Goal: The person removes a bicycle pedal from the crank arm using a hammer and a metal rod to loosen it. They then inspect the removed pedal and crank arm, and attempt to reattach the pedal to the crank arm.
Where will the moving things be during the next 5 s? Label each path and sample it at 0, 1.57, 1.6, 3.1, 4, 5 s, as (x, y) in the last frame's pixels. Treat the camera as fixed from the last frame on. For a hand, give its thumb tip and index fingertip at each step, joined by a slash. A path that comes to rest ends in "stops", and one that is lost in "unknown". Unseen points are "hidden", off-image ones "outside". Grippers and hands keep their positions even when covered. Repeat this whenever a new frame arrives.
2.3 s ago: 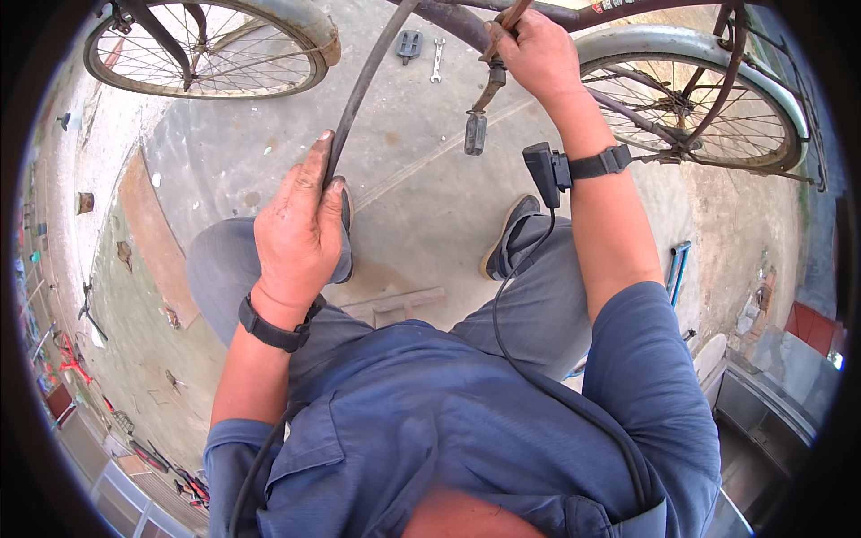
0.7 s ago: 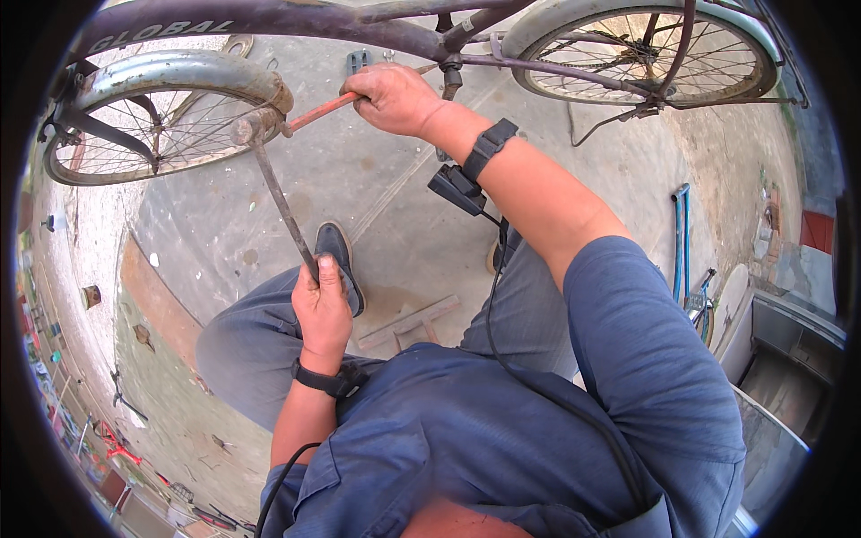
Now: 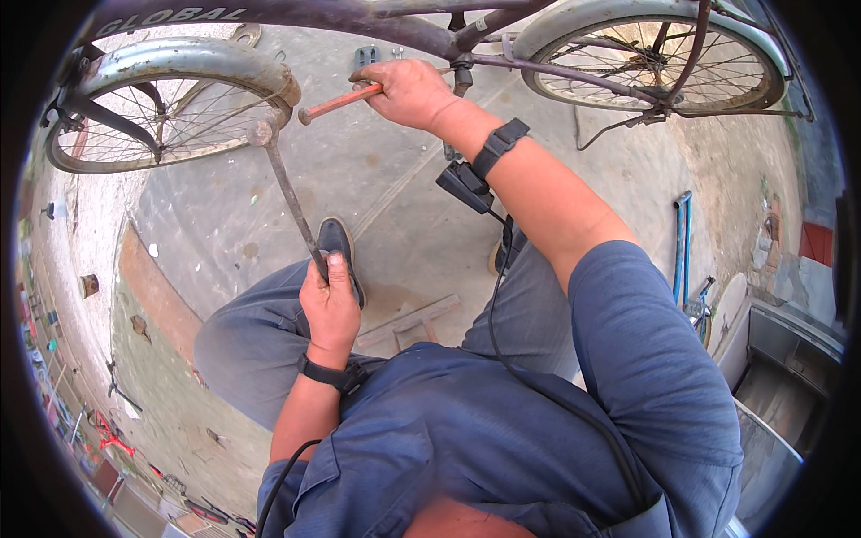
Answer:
metal hammer with looped handle: (295, 208) (278, 214) (288, 204) (262, 245) (305, 231) (294, 231)
red pointed metal rod: (370, 91) (395, 90) (391, 94) (366, 101) (372, 116) (370, 115)
left hand: (334, 255)/(341, 271) (329, 250)/(344, 280) (336, 248)/(349, 277) (323, 261)/(343, 292) (338, 263)/(352, 296) (319, 253)/(337, 282)
right hand: (373, 91)/(359, 82) (381, 90)/(370, 79) (379, 95)/(367, 83) (363, 101)/(361, 101) (374, 115)/(374, 116) (366, 112)/(364, 111)

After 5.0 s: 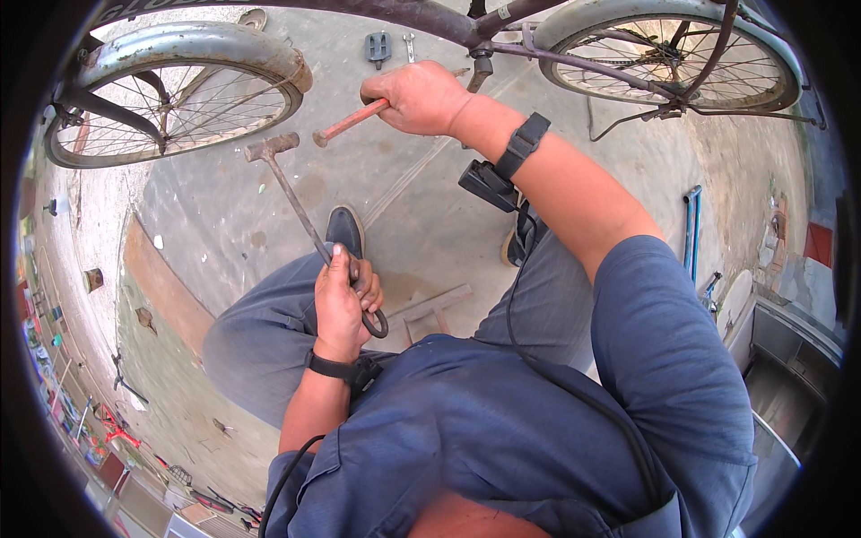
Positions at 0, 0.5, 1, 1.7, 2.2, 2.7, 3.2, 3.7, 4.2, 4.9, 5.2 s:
metal hammer with looped handle: (307, 222) (340, 201) (347, 199) (358, 197) (361, 185) (374, 186) (371, 191) (378, 192) (382, 195) (358, 175) (338, 177)
red pointed metal rod: (386, 102) (567, 41) (551, 35) (557, 41) (557, 41) (495, 61) (465, 61) (466, 62) (470, 63) (573, 91) (561, 79)
bicycle crank arm with pedal: (476, 81) (476, 81) (476, 81) (476, 81) (476, 81) (476, 65) (461, 69) (464, 68) (468, 71) (481, 97) (481, 97)
left hand: (334, 245)/(352, 275) (369, 241)/(377, 273) unknown
right hand: (382, 99)/(380, 98) (574, 17)/(565, 8) (548, 18)/(540, 8) (561, 21)/(557, 16) (557, 22)/(552, 24) (467, 67)/(476, 67) (446, 76)/(458, 76) (448, 76)/(459, 75) (453, 76)/(463, 78) (573, 69)/(554, 88) (573, 65)/(558, 73)

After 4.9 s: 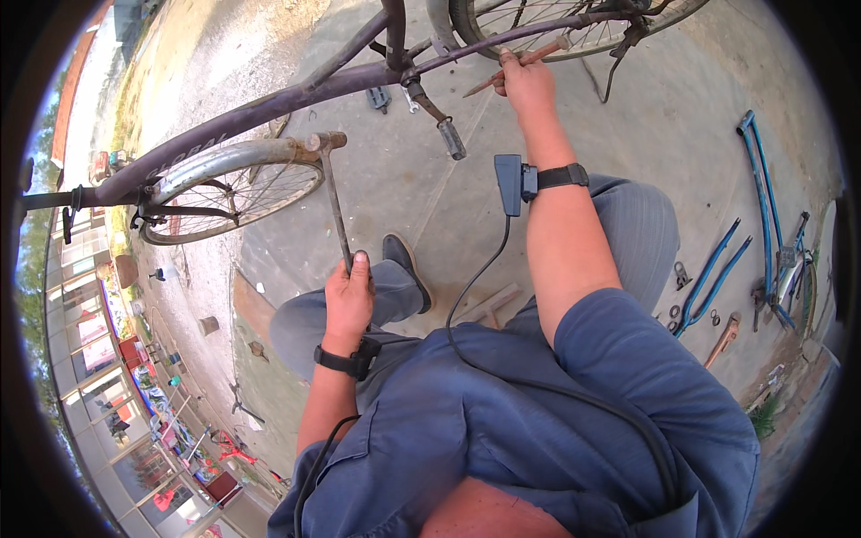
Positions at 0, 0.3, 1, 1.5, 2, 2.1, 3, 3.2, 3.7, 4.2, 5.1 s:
metal hammer with looped handle: (338, 215) (320, 221) (311, 178) (359, 59) (533, 19) (549, 10) outside outside outside (456, 2) outside
red pointed metal rod: (514, 67) (491, 64) (481, 57) (478, 54) (468, 53) (474, 50) (471, 52) (465, 53) (469, 53) (462, 49) (461, 49)
left hand: (357, 252)/(366, 275) (342, 256)/(347, 277) (328, 225)/(328, 247) (335, 138)/(316, 141) (413, 20)/(500, 6) (431, 1)/outside outside outside outside (340, 16)/outside (330, 2)/outside
right hand: (499, 48)/(498, 73) (492, 45)/(488, 59) (477, 48)/(479, 51) (468, 49)/(474, 52) (459, 48)/(467, 50) (458, 48)/(466, 51) (456, 50)/(464, 54) (451, 49)/(461, 53) (456, 47)/(465, 52) (446, 49)/(456, 51) (444, 47)/(455, 50)

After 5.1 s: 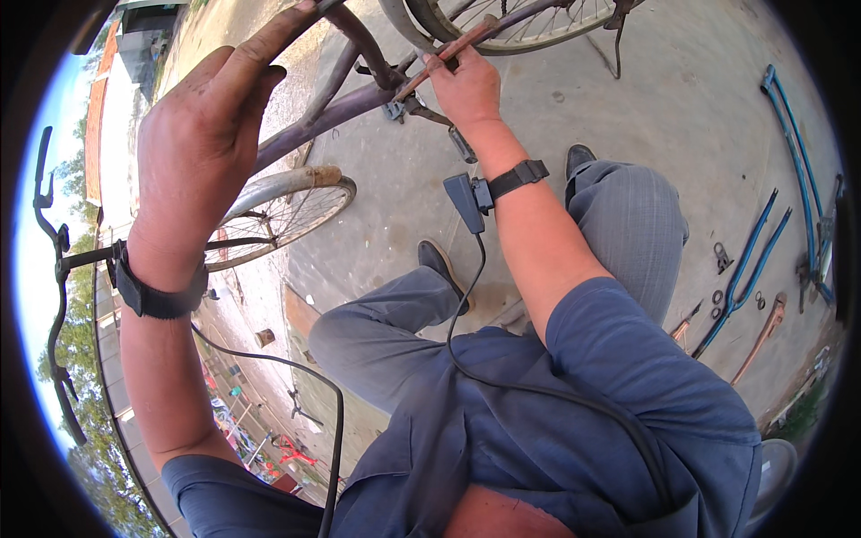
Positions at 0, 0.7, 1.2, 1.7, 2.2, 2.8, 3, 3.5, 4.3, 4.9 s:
metal hammer with looped handle: (323, 7) (324, 54) (258, 52) (242, 90) (297, 128) (266, 165) (279, 182) (294, 187) (255, 201) (300, 208)
red pointed metal rod: (444, 56) (425, 59) (428, 66) (426, 60) (384, 62) (379, 57) (377, 57) (369, 72) (356, 80) (359, 81)
left hand: (265, 76)/(314, 24) (252, 138)/(299, 73) (227, 134)/(242, 69) (222, 168)/(221, 115) (277, 213)/(272, 162) (282, 239)/(258, 206) (304, 247)/(276, 219) (324, 246)/(296, 223) (293, 246)/(248, 235) (329, 256)/(303, 236)
right hand: (425, 58)/(439, 58) (404, 67)/(419, 64) (407, 75)/(421, 73) (406, 67)/(422, 63) (375, 81)/(387, 73) (369, 72)/(382, 63) (365, 68)/(380, 56) (363, 87)/(374, 77) (354, 98)/(367, 83) (350, 83)/(355, 73)

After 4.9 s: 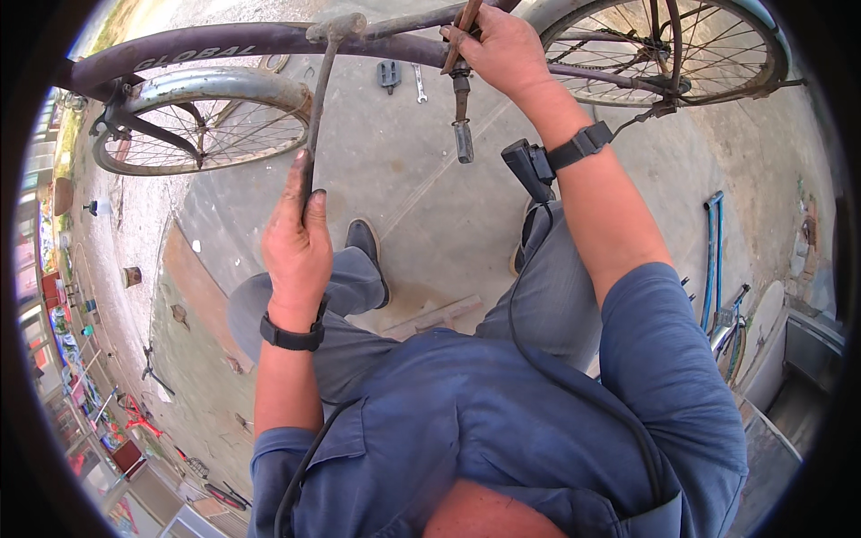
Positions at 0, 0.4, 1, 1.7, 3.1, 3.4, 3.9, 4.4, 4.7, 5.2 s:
metal hammer with looped handle: (316, 118) (332, 117) (250, 106) (321, 144) (332, 148) (312, 164) (288, 186) (312, 185) (312, 188) (297, 189)
red pointed metal rod: (460, 32) (455, 33) (422, 35) (440, 40) (392, 61) (366, 90) (370, 87) (371, 78) (371, 82) (377, 104)
left hand: (318, 194)/(302, 154) (333, 194)/(313, 154) (293, 184)/(246, 147) (332, 211)/(309, 175) (349, 209)/(334, 188) (337, 224)/(330, 210) (325, 233)/(329, 237) (334, 236)/(340, 246) (337, 235)/(341, 245) (328, 236)/(333, 246)
right hand: (453, 28)/(458, 23) (446, 39)/(458, 35) (413, 51)/(433, 43) (433, 39)/(446, 34) (393, 72)/(400, 65) (381, 90)/(375, 89) (375, 91)/(367, 87) (376, 85)/(370, 83) (375, 87)/(371, 86) (385, 104)/(377, 104)

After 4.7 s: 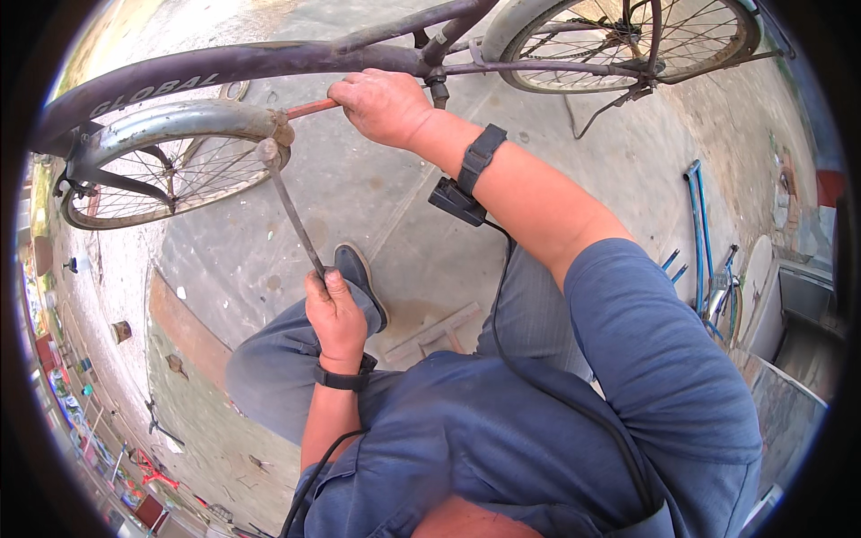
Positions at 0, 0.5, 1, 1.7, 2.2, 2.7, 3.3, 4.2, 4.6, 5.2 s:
metal hammer with looped handle: (296, 222) (280, 225) (284, 232) (300, 233) (300, 235) (294, 239) (302, 242) (307, 235) (394, 235) (455, 185)
red pointed metal rod: (343, 101) (351, 123) (345, 128) (343, 126) (342, 132) (344, 131) (346, 130) (364, 122) (525, 86) (592, 99)
bicycle crank arm with pedal: (440, 97) (440, 97) (440, 97) (440, 97) (440, 97) (440, 97) (440, 97) (440, 97) (440, 97) (463, 73)
left hand: (331, 269)/(336, 278) (321, 271)/(328, 280) (322, 272)/(331, 283) (332, 277)/(336, 287) (333, 282)/(339, 293) (337, 284)/(339, 295) (337, 284)/(339, 295) (342, 269)/(345, 285) (403, 248)/(384, 251) (444, 89)/(440, 98)
right hand: (348, 105)/(344, 105) (360, 122)/(352, 123) (352, 132)/(340, 132) (350, 127)/(339, 127) (352, 132)/(337, 132) (353, 131)/(339, 132) (354, 131)/(344, 132) (373, 123)/(360, 124) (482, 104)/(469, 89) (567, 93)/(555, 83)

